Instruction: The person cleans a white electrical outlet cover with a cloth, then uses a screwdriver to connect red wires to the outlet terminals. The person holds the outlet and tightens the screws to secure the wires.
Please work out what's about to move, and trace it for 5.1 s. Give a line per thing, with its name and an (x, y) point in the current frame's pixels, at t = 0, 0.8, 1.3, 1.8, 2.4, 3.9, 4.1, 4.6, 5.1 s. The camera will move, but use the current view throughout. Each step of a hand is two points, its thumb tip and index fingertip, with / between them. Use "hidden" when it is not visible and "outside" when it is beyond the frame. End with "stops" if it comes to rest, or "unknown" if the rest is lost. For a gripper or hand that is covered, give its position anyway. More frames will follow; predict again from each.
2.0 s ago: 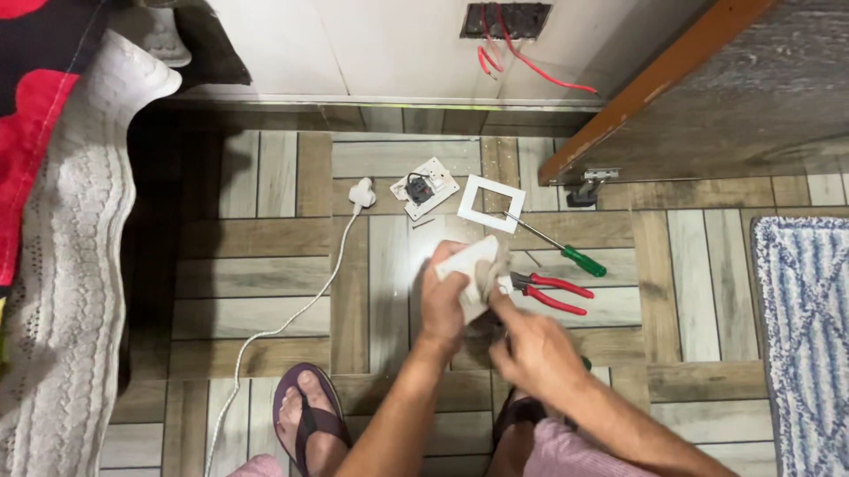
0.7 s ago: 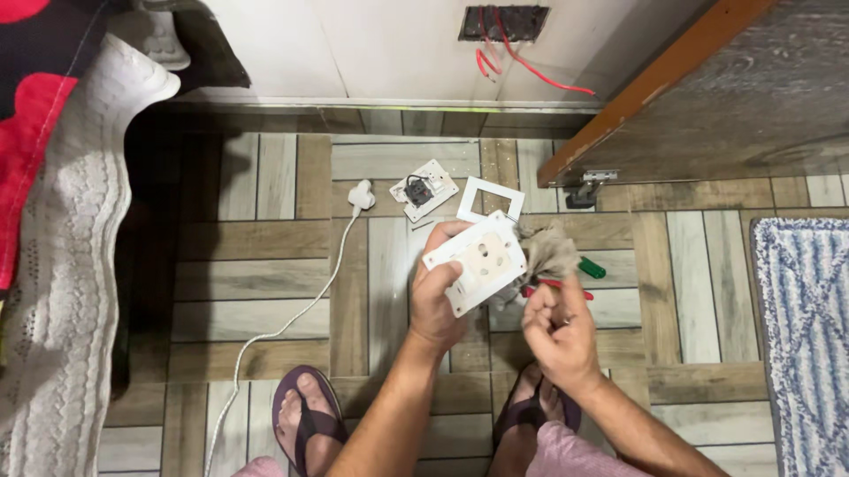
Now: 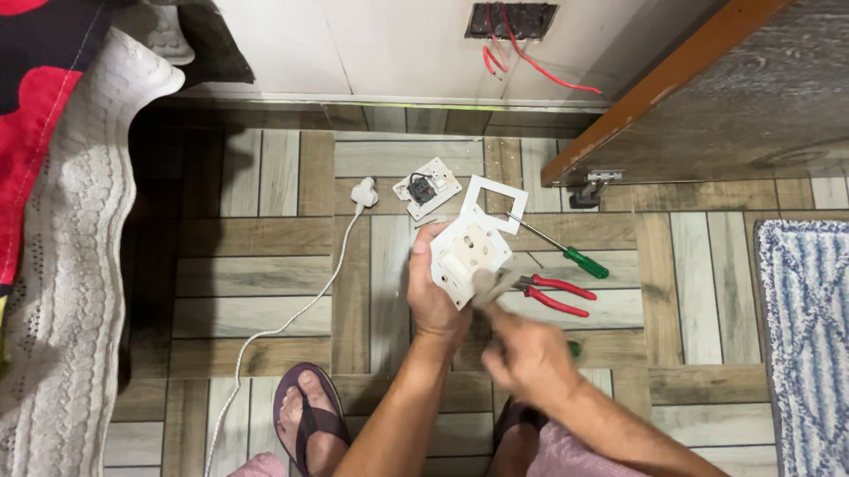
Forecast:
white electrical outlet plate: (470, 257) (480, 267) (484, 259) (480, 270) (487, 261) (492, 254) (487, 257) (488, 260) (481, 254)
grey-brown cleaning cloth: (488, 288) (502, 274) (486, 272) (505, 257) (495, 277) (501, 260) (495, 285) (497, 272) (493, 283)
small dark green screwdriver: (573, 348) (583, 346) (590, 345) (588, 349) (585, 354) (585, 340) (588, 360) stops
left hand: (413, 240)/(452, 225) (448, 257)/(484, 242) (444, 254)/(483, 240) (449, 254)/(479, 240) (436, 240)/(482, 237) (448, 229)/(487, 232) (442, 226)/(481, 230) stops
right hand: (492, 348)/(484, 299) (507, 323)/(502, 259) (499, 329)/(486, 267) (504, 315)/(496, 265) (497, 346)/(491, 296) (497, 331)/(492, 286) (498, 342)/(491, 293) stops

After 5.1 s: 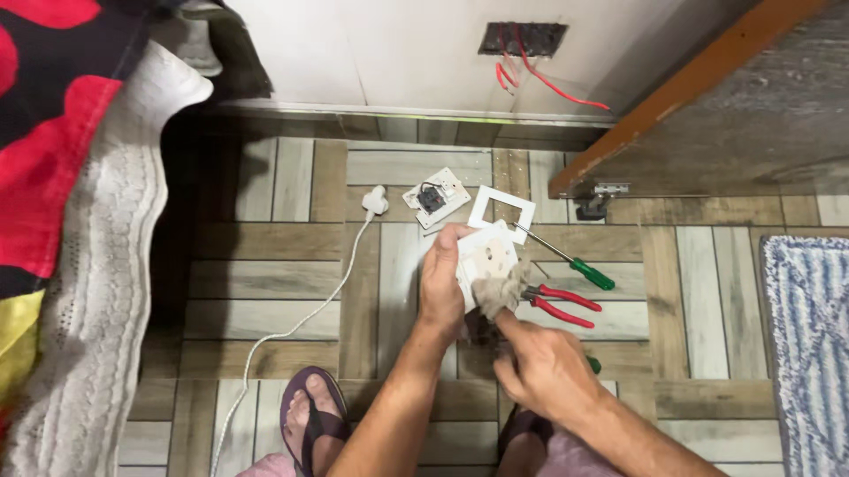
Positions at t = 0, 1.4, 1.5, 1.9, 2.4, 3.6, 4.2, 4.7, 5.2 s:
white electrical outlet plate: (487, 262) (489, 250) (492, 255) (491, 251) (468, 240) (471, 240) (479, 244) (466, 242) (471, 251)
grey-brown cleaning cloth: (499, 291) (497, 287) (493, 294) (491, 290) (487, 308) (480, 303) (483, 292) (500, 291) (536, 271)
small dark green screwdriver: (592, 364) hidden hidden hidden (527, 364) (525, 364) (577, 350) (544, 318) (514, 290)
left hand: (447, 233)/(484, 243) (450, 229)/(485, 233) (447, 236)/(487, 233) (440, 240)/(482, 229) (403, 228)/(458, 212) (399, 229)/(459, 212) (414, 229)/(466, 214) (446, 231)/(455, 205) (464, 247)/(466, 214)
right hand: (501, 350)/(492, 296) (495, 350)/(487, 301) (493, 354)/(487, 313) (486, 368)/(479, 310) (507, 379)/(499, 333) (513, 395)/(494, 310) (491, 354)/(478, 304) (527, 306)/(523, 305) (524, 299)/(511, 275)

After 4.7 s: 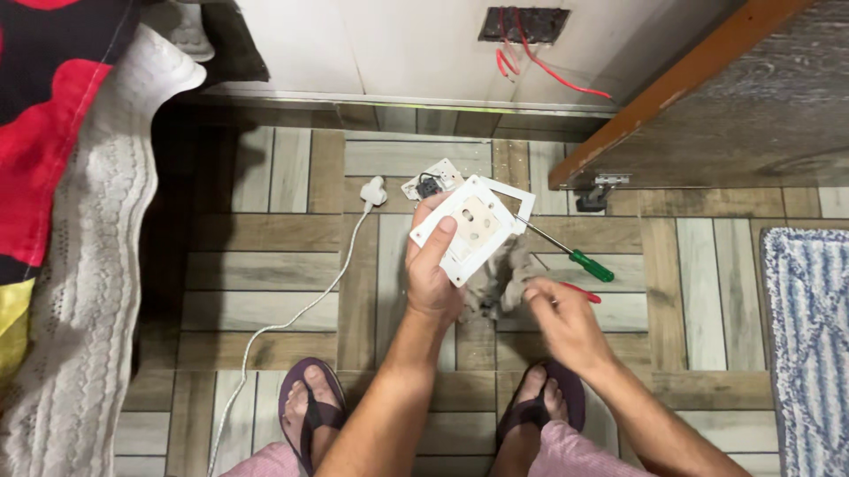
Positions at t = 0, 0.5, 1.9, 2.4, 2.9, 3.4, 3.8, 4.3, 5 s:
white electrical outlet plate: (467, 231) (472, 241) (490, 249) (492, 246) (497, 248) stops
grey-brown cleaning cloth: (501, 281) (538, 261) stops
small dark green screwdriver: (545, 309) (515, 280) hidden (516, 283) (523, 290) (509, 298) (527, 287) (514, 295) (538, 286)
left hand: (448, 219)/(456, 193) (465, 237)/(467, 203) (486, 254)/(479, 222) (486, 251)/(478, 219) (491, 254)/(485, 224) stops
right hand: (528, 297)/(524, 295) (525, 289)/(512, 265) (517, 294)/(504, 274) (516, 288)/(508, 266) (518, 292)/(508, 275) (522, 304)/(504, 285) (516, 291)/(508, 274) (518, 297)/(508, 281) (528, 283)/(517, 268)

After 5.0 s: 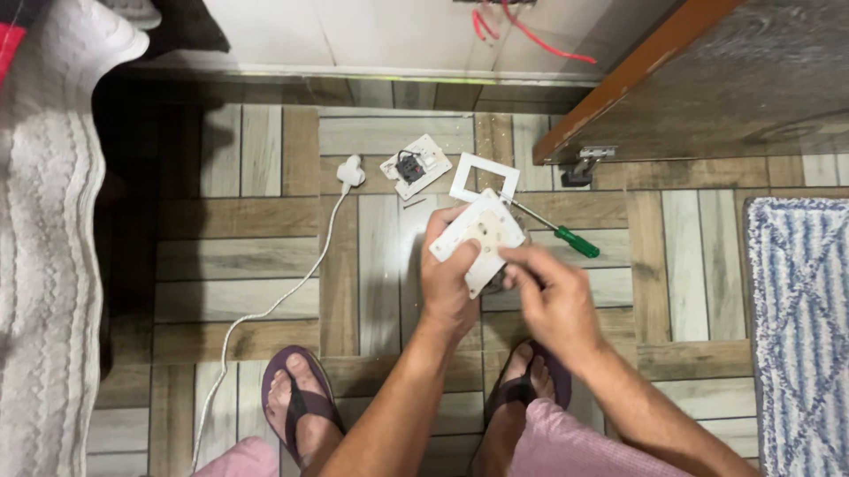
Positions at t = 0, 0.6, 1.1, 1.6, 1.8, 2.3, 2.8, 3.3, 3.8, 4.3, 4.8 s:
small dark green screwdriver: (523, 272) (510, 275) (533, 262) (515, 279) (537, 268) (538, 264) (540, 265) (517, 281) (536, 269) stops
right hand: (512, 269)/(501, 254) (512, 274)/(500, 260) (522, 263)/(514, 247) (518, 278)/(504, 259) (521, 269)/(509, 252) (516, 271)/(505, 255) (528, 264)/(520, 248) (518, 275)/(503, 256) (521, 269)/(512, 252) stops

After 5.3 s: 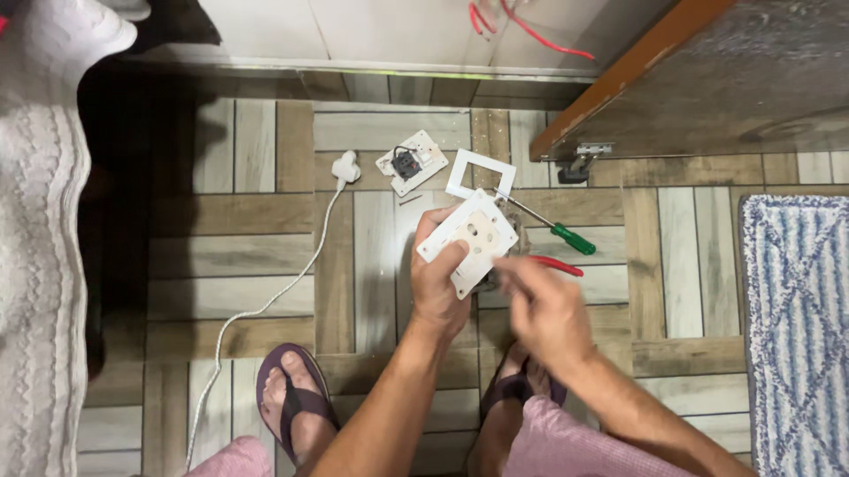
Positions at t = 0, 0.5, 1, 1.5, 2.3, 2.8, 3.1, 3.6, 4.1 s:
white electrical outlet plate: (468, 241) (422, 217) (414, 228) (458, 254) (466, 253) (462, 242) (459, 237) (460, 234) (459, 244)
grey-brown cleaning cloth: (511, 252) (511, 252) (487, 255) (464, 227) (512, 211) (530, 216) (493, 223) (484, 237) (503, 265)
small dark green screwdriver: (553, 315) (567, 346) (566, 303) stops
left hand: (460, 246)/(461, 211) (421, 214)/(416, 187) (347, 209)/(401, 186) (424, 225)/(472, 214) (437, 222)/(490, 210) (444, 233)/(495, 216) (416, 209)/(458, 199) (425, 214)/(461, 200) (402, 211)/(461, 200)
right hand: (507, 285)/(488, 263) (505, 322)/(493, 308) (472, 297)/(463, 284) (477, 216)/(471, 208) (490, 226)/(483, 221) (478, 250)/(475, 241) (485, 291)/(476, 282) (486, 270)/(476, 262) (521, 256)/(509, 234)

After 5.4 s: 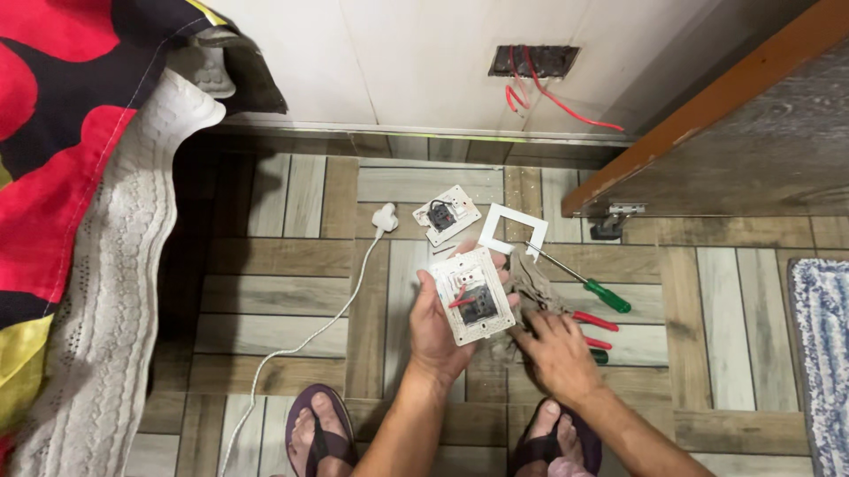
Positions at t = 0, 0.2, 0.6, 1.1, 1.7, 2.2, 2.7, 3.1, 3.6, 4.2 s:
white electrical outlet plate: (471, 295) (469, 297) (488, 303) (483, 297) (492, 292) (479, 295) (487, 296) (469, 292) (475, 279) (468, 282)
grey-brown cleaning cloth: (532, 291) (529, 290) (512, 285) (529, 273) (501, 310) (518, 317) (525, 324) (506, 303) (511, 298) (493, 330)
left hand: (417, 267)/(473, 241) (416, 268)/(471, 245) (457, 271)/(495, 257) (459, 267)/(485, 255) (485, 281)/(499, 254) (444, 265)/(481, 242) (458, 262)/(488, 245) (432, 263)/(464, 248) (439, 258)/(460, 243) (430, 253)/(449, 236)
right hand: (528, 354)/(515, 329) (546, 317)/(543, 302) (532, 315)/(516, 294) (538, 316)/(529, 293) (513, 338)/(505, 320) (537, 314)/(534, 306) (535, 299)/(535, 301) (505, 343)/(492, 316) (504, 342)/(488, 308) (509, 355)/(499, 339)

